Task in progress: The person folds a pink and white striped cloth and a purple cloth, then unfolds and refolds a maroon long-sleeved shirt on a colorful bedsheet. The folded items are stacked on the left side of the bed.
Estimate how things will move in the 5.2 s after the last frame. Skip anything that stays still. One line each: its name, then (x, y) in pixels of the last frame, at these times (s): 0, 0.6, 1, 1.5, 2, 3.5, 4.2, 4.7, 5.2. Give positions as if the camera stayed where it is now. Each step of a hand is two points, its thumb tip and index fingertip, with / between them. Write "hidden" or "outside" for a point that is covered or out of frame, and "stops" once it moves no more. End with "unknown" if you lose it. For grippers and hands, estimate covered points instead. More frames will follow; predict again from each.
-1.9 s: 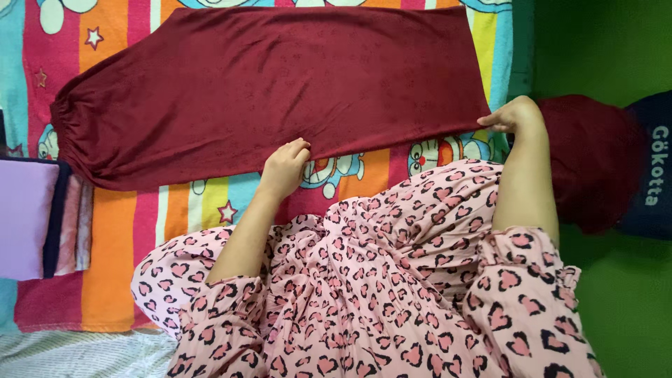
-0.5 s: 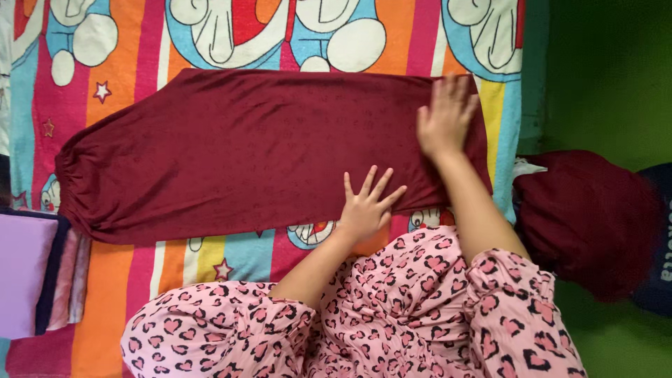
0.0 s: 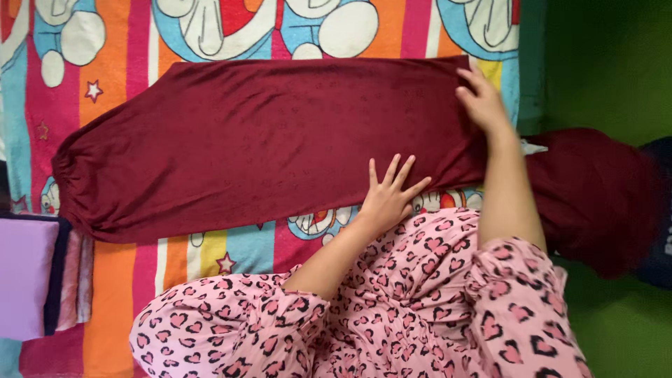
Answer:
maroon trousers: (275, 144) (263, 143) (265, 139) (265, 143) (262, 150) (251, 141) stops
left hand: (411, 206)/(429, 177) (450, 197)/(469, 175) (441, 186)/(449, 174) (445, 174)/(458, 154) (450, 202)/(458, 184) (260, 123)/(242, 96) (253, 106)/(226, 73) (361, 171)/(348, 138) (133, 192)/(104, 190)
right hand: (458, 92)/(464, 70) (474, 166)/(488, 165) (484, 172)/(498, 168) (466, 98)/(470, 91) (430, 85)/(444, 55) (272, 130)/(266, 104) (322, 109)/(324, 73) (411, 90)/(418, 61) (402, 75)/(410, 46)

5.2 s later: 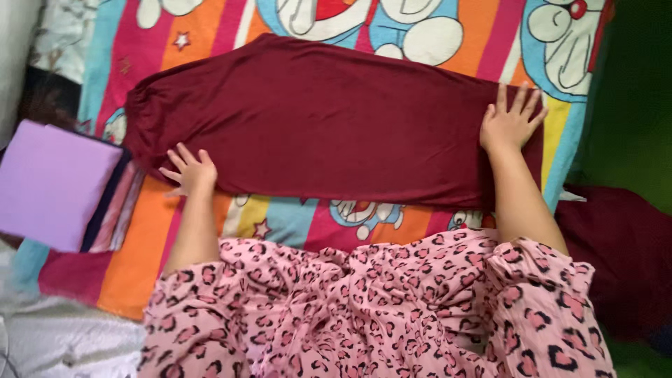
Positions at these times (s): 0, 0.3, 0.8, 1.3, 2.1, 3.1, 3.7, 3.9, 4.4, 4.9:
maroon trousers: (334, 126) (334, 126) (334, 126) (334, 132) (337, 130) (341, 190) (331, 158) (338, 145) (338, 124) (338, 124)
left hand: (207, 150)/(182, 141) (321, 160)/(304, 134) (256, 163)/(238, 144) (191, 171)/(163, 181) (194, 163)/(190, 161) (65, 170)/(60, 161) (132, 115)/(116, 109) (152, 100)/(132, 94) (197, 83)/(194, 81) (309, 84)/(291, 57)
right hand: (486, 104)/(502, 79) (369, 137)/(381, 111) (454, 151)/(476, 133) (520, 167)/(573, 152) (523, 180)/(515, 185) outside (593, 75)/(598, 79) (574, 63)/(576, 64) (484, 54)/(490, 44) (372, 80)/(382, 50)

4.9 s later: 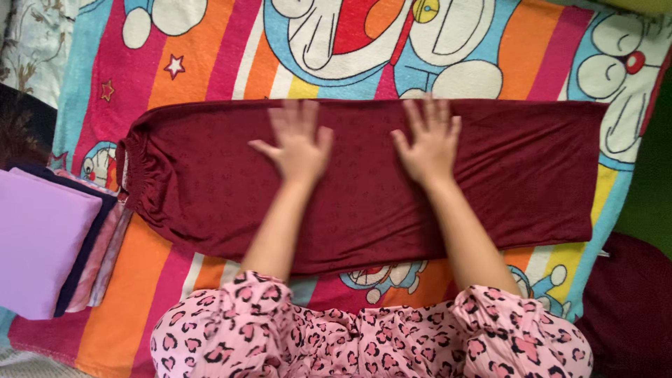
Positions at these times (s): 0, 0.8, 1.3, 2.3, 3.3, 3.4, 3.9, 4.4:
maroon trousers: (359, 184) (359, 184) (359, 184) (362, 193) (388, 173) (392, 173) (390, 177) (391, 179)
left hand: (325, 131)/(306, 101) (239, 209)/(224, 182) (202, 184)/(170, 169) (240, 206)/(224, 182) (330, 264)/(332, 255) (330, 264)/(332, 255) (328, 267)/(328, 258) (338, 269)/(334, 262)
right hand: (396, 133)/(410, 100) (357, 173)/(360, 141) (360, 177)/(357, 148) (456, 196)/(455, 179) (580, 205)/(590, 198) (581, 202)/(589, 198) (582, 199)/(583, 201) (578, 204)/(584, 205)

